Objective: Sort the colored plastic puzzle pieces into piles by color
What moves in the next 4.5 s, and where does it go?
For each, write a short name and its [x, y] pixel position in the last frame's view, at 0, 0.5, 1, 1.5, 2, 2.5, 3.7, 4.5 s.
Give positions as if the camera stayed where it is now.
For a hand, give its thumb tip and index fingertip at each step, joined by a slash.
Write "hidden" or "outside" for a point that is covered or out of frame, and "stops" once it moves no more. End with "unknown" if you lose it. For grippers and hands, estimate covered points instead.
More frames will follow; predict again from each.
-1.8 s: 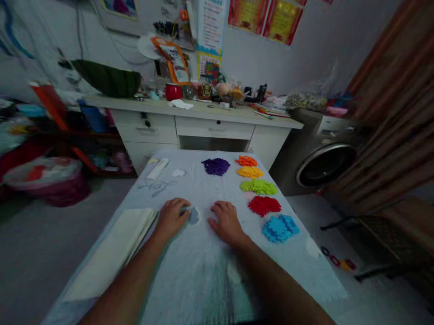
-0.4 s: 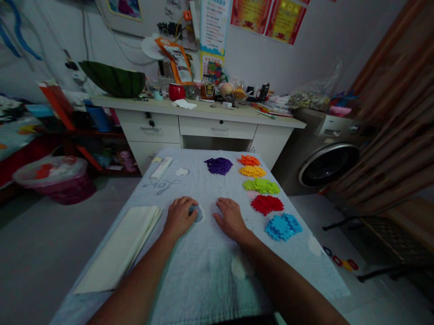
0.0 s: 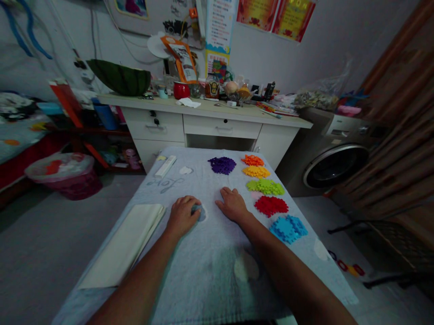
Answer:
blue puzzle pieces: [289, 228] [289, 228] [281, 228] [252, 209] [236, 208] stops
red puzzle pieces: [271, 206] [271, 206] [271, 206] [271, 206] [271, 206] [271, 206] [271, 206] [248, 200]
left hand: [199, 210]/[200, 206] [199, 210]/[200, 206] [199, 210]/[200, 206] [199, 210]/[201, 206] [199, 211]/[201, 205] [199, 211]/[201, 205] [204, 210]/[202, 200] [209, 218]/[208, 206]
right hand: [217, 201]/[219, 194] [276, 209]/[276, 201] [267, 227]/[274, 213] [245, 208]/[242, 199] [244, 196]/[245, 189] [272, 242]/[271, 221] [254, 192]/[254, 186] [243, 207]/[250, 190]

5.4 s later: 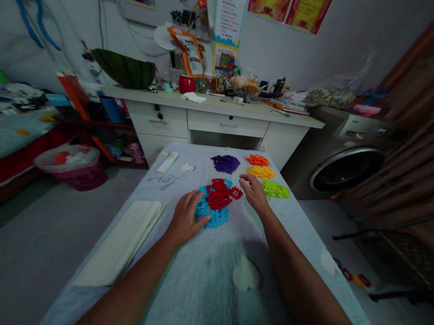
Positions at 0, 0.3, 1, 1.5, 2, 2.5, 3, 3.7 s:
blue puzzle pieces: [212, 214] [219, 216] [221, 211] [220, 207] [217, 210] [213, 213] [216, 213] [217, 212]
red puzzle pieces: [222, 194] [222, 194] [222, 194] [219, 186] [213, 184] [208, 180] [207, 182] [236, 195]
green puzzle pieces: [275, 190] [265, 188] [254, 190] [241, 197] [230, 199] [212, 192] [227, 219] [242, 224]
left hand: [208, 215]/[205, 194] [215, 228]/[220, 209] [213, 217]/[213, 199] [223, 212]/[219, 196] [224, 215]/[221, 198] [205, 200]/[197, 182] [206, 200]/[205, 192] [205, 200]/[205, 191]
right hand: [241, 180]/[239, 177] [278, 182]/[285, 179] [258, 187]/[262, 180] [246, 191]/[251, 182] [227, 195]/[230, 182] [223, 178]/[218, 170] [215, 198]/[214, 187] [223, 209]/[220, 200]

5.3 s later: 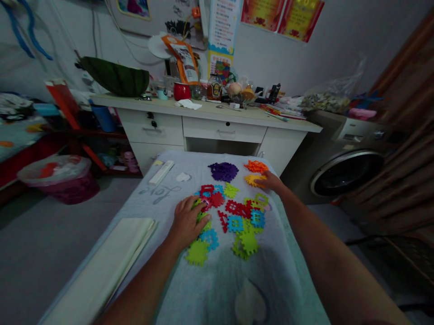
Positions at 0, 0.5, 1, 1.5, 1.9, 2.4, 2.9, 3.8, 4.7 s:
yellow puzzle pieces: hidden [243, 188] [220, 213] [219, 206] [205, 208] [219, 208] [217, 212] [220, 237] [220, 242]
left hand: [208, 215]/[207, 205] [209, 217]/[207, 205] [214, 223]/[211, 203] [208, 212]/[208, 204] [196, 206]/[190, 190] [194, 207]/[195, 194] [199, 205]/[198, 197] [217, 224]/[222, 222] [206, 218]/[210, 215]

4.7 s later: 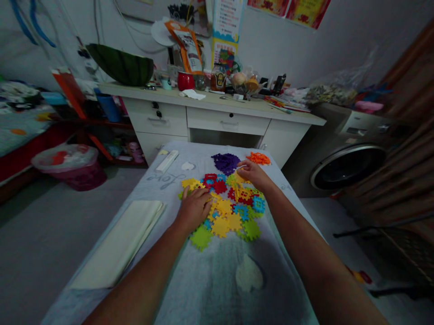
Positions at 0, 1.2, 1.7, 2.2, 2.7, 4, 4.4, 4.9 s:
purple puzzle pieces: [226, 162] [224, 163] [221, 162] [221, 200] [217, 205] [220, 207] stops
orange puzzle pieces: [258, 158] [258, 158] [258, 158] [258, 158] [258, 158] [256, 156] [254, 157] [247, 170]
left hand: [210, 203]/[214, 200] [204, 199]/[208, 187] [206, 201]/[206, 189] [198, 191]/[204, 184] [211, 198]/[208, 189] [208, 194]/[207, 190] stops
right hand: [238, 171]/[238, 168] [228, 163]/[230, 156] [220, 163]/[228, 155] [219, 182]/[214, 172] [206, 165]/[217, 153] [250, 162]/[263, 151] [253, 161]/[257, 154] [246, 175]/[243, 166]

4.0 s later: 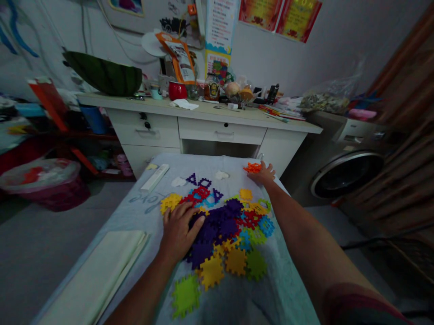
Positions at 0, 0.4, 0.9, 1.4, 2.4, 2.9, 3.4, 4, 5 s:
purple puzzle pieces: [217, 228] [217, 228] [217, 228] [217, 228] [217, 228] [217, 230] [221, 232] [206, 222] [211, 229]
orange puzzle pieces: [254, 168] [252, 169] [246, 186] [214, 209] [214, 209] [214, 209] [217, 207] [212, 203] [208, 200]
left hand: [201, 218]/[200, 212] [201, 219]/[200, 213] [201, 218]/[201, 212] [191, 217]/[195, 203] [207, 234]/[211, 224] [210, 233]/[201, 213] [221, 247]/[217, 210] [205, 222]/[199, 204] [207, 227]/[194, 195]
right hand: [248, 175]/[261, 162] [251, 173]/[255, 165] [245, 191]/[241, 181] [250, 173]/[253, 167] [238, 196]/[238, 186] [251, 206]/[257, 202] [232, 214]/[235, 199] [226, 204]/[221, 195] [207, 205]/[205, 194]

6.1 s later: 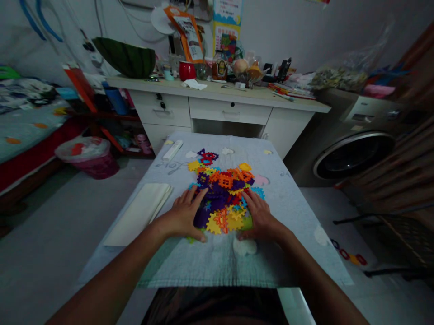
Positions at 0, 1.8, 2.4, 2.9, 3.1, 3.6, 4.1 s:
red puzzle pieces: [233, 192] [233, 192] [233, 192] [233, 192] [237, 199] [231, 180] [233, 172]
yellow puzzle pieces: [224, 220] [238, 218] [238, 218] [235, 222] [231, 221] [234, 226] [234, 226]
purple puzzle pieces: [212, 202] [224, 181] [215, 189] [210, 200] [216, 204] [221, 183] [215, 171]
orange puzzle pieces: [229, 179] [222, 167] [225, 172] [230, 178] [222, 185] [218, 169] [227, 163]
left hand: [202, 240]/[206, 191] [223, 189]/[220, 168] [202, 186]/[209, 177] [204, 223]/[201, 188] [209, 219]/[206, 194] [219, 191]/[217, 179] [215, 169]/[211, 165]
right hand: [241, 240]/[241, 194] [232, 181]/[234, 166] [237, 181]/[232, 174] [244, 231]/[245, 192] [238, 215]/[239, 185] [235, 178]/[240, 162] [241, 166]/[243, 157]

